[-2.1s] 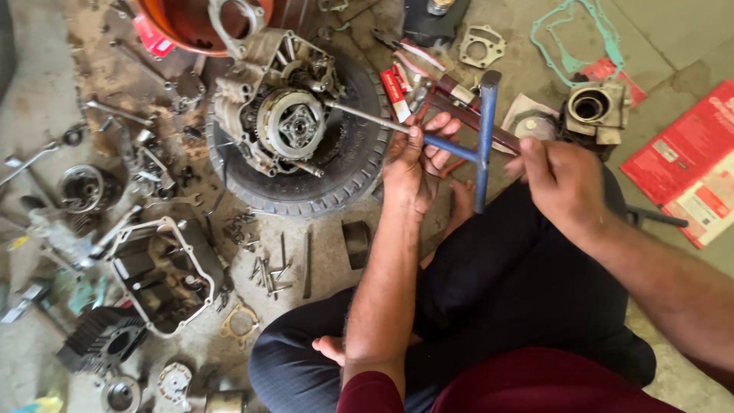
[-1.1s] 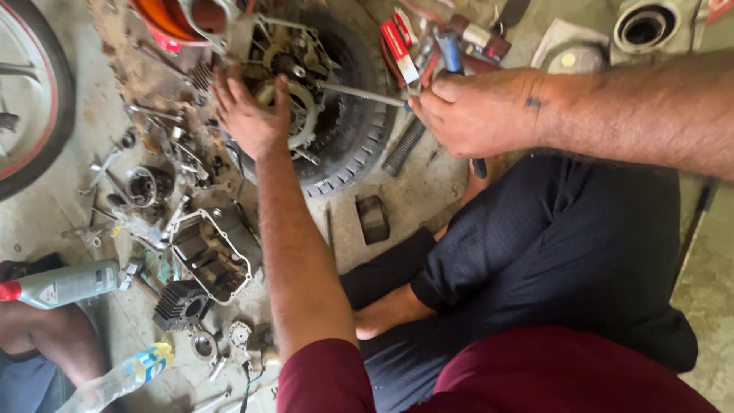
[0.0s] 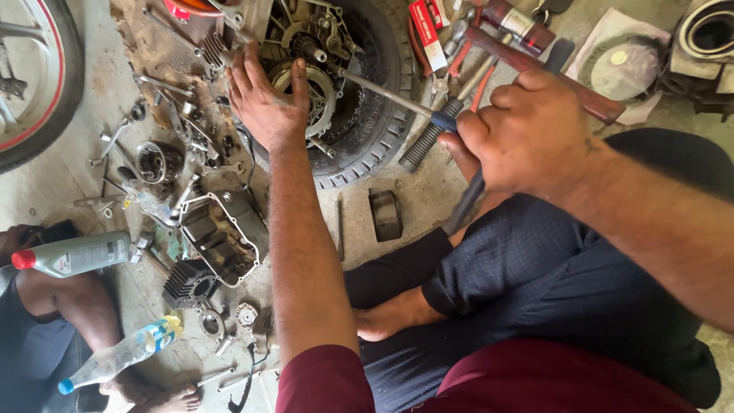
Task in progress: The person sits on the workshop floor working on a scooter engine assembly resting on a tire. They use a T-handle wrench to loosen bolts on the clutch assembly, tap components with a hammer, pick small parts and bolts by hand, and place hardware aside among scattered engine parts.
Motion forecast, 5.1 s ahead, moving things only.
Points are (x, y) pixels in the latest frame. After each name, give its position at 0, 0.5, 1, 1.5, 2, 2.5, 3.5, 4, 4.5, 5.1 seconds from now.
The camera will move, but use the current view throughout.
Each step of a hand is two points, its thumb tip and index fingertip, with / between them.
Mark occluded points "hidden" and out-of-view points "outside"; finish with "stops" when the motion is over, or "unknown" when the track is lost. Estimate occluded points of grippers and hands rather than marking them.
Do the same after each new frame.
blue T-handle socket wrench: (436, 117) (483, 111) (465, 100) (464, 90) (451, 74) (452, 73) (442, 81) (436, 75) (428, 87) (432, 83)
left hand: (298, 60)/(247, 42) (298, 63)/(251, 45) (300, 63)/(251, 42) (299, 66)/(253, 44) (477, 76)/(468, 16) (457, 71)/(465, 27) (455, 67)/(456, 27) (446, 68)/(445, 29) (442, 102)/(429, 33) (253, 75)/(224, 58)
right hand: (447, 144)/(480, 130) (518, 143)/(505, 114) (516, 138)/(490, 99) (520, 105)/(482, 90) (472, 52)/(463, 87) (550, 71)/(545, 118) (517, 105)/(503, 91) (513, 78)/(508, 121) (457, 120)/(444, 80) (447, 105)/(434, 67)

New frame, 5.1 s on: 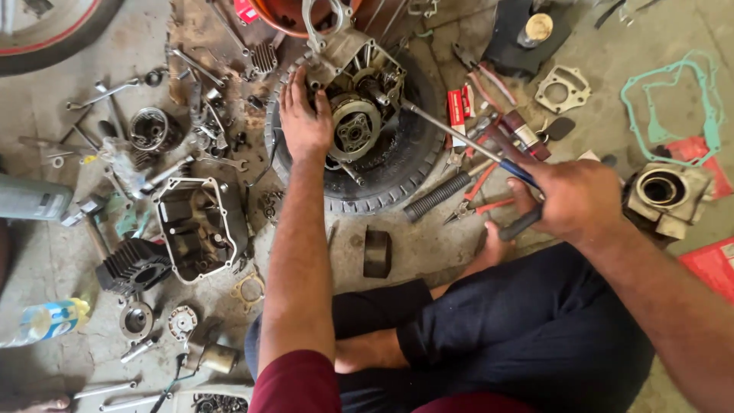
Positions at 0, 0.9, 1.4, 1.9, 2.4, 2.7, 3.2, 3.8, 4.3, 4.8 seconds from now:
blue T-handle socket wrench: (502, 163) (506, 156) (494, 153) (503, 135) (494, 121) (493, 130) (487, 136) (476, 131) (494, 142) (509, 130)
engine crankcase with clutch assembly: (350, 103) (342, 99) (341, 105) (319, 119) (319, 119) (319, 119) (319, 119) (319, 119) (349, 114) (357, 98)
left hand: (321, 92)/(299, 67) (311, 88)/(295, 63) (314, 90)/(298, 67) (519, 145)/(543, 101) (504, 124)/(511, 85) (499, 126)/(516, 87) (506, 131)/(516, 90) (500, 152)/(493, 85) (348, 94)/(312, 78) (350, 85)/(319, 70)
right hand: (510, 186)/(509, 151) (525, 184)/(525, 155) (518, 179)/(512, 155) (554, 128)/(543, 122) (603, 144)/(586, 196) (622, 147)/(595, 192) (546, 169)/(547, 154) (507, 159)/(504, 119) (525, 177)/(509, 131) (518, 144)/(543, 140)

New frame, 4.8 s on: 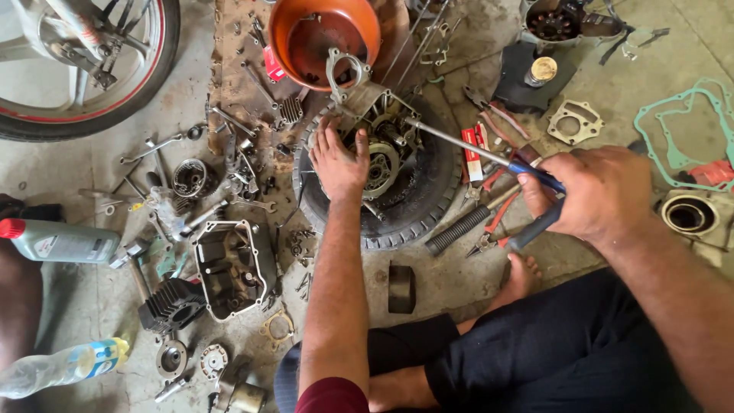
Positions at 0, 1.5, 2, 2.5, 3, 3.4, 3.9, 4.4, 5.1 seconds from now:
blue T-handle socket wrench: (512, 165) (647, 159) (619, 161) (614, 161) (618, 159) (597, 165) stops
left hand: (363, 130)/(336, 118) (359, 137)/(335, 124) (357, 134)/(336, 116) (355, 125)/(337, 114) (350, 127)/(335, 114) (347, 128)/(332, 116) (348, 124)/(332, 110) (348, 124)/(322, 107) (347, 127)/(325, 113)
right hand: (521, 178)/(546, 173) (644, 177)/(648, 175) (617, 180)/(631, 154) (614, 186)/(633, 149) (614, 179)/(635, 138) (564, 160)/(579, 107) (494, 210)/(494, 199) (483, 197)/(486, 186) (478, 198)/(484, 188)

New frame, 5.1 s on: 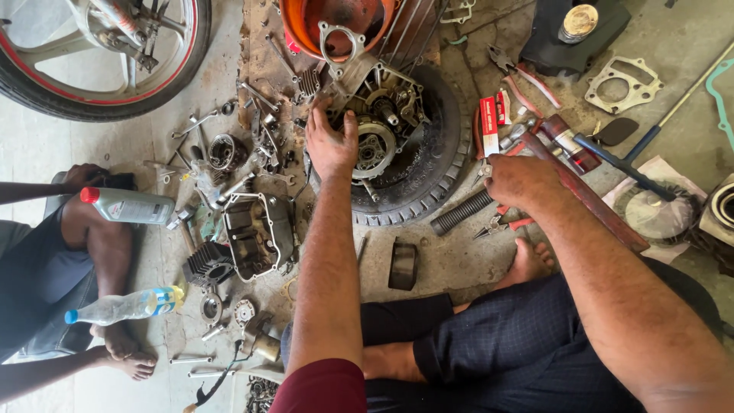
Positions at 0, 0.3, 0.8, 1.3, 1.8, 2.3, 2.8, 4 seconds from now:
engine crankcase with clutch assembly: (369, 120) (368, 122) (360, 144) stops
curved black metal guard: (403, 265) (403, 265) (403, 265) (403, 265) (401, 265) (412, 196) (412, 164) (412, 164)
left hand: (350, 114)/(328, 100) (354, 113)/(330, 102) (332, 214)/(310, 200) (382, 285)/(373, 272) (386, 287)/(386, 285) (371, 226)/(373, 218) (383, 207)/(358, 195) (388, 190)/(372, 193)
right hand: (489, 185)/(499, 172) (488, 186)/(497, 170) (485, 187)/(492, 175) (487, 213)/(492, 188) (424, 280)/(429, 258) (418, 200)/(418, 192) (396, 171)/(402, 166) (389, 175)/(396, 175)

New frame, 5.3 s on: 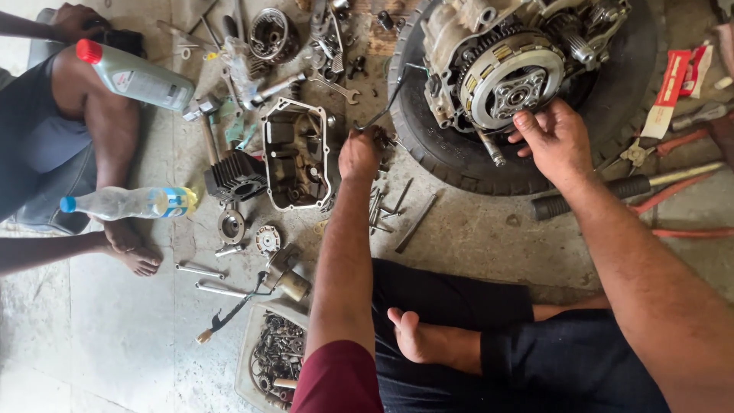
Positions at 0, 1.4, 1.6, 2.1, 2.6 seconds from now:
left hand: (375, 150)/(373, 129) (348, 170)/(353, 161) (341, 161)/(343, 154) (360, 181)/(366, 178) (373, 175)/(368, 176)

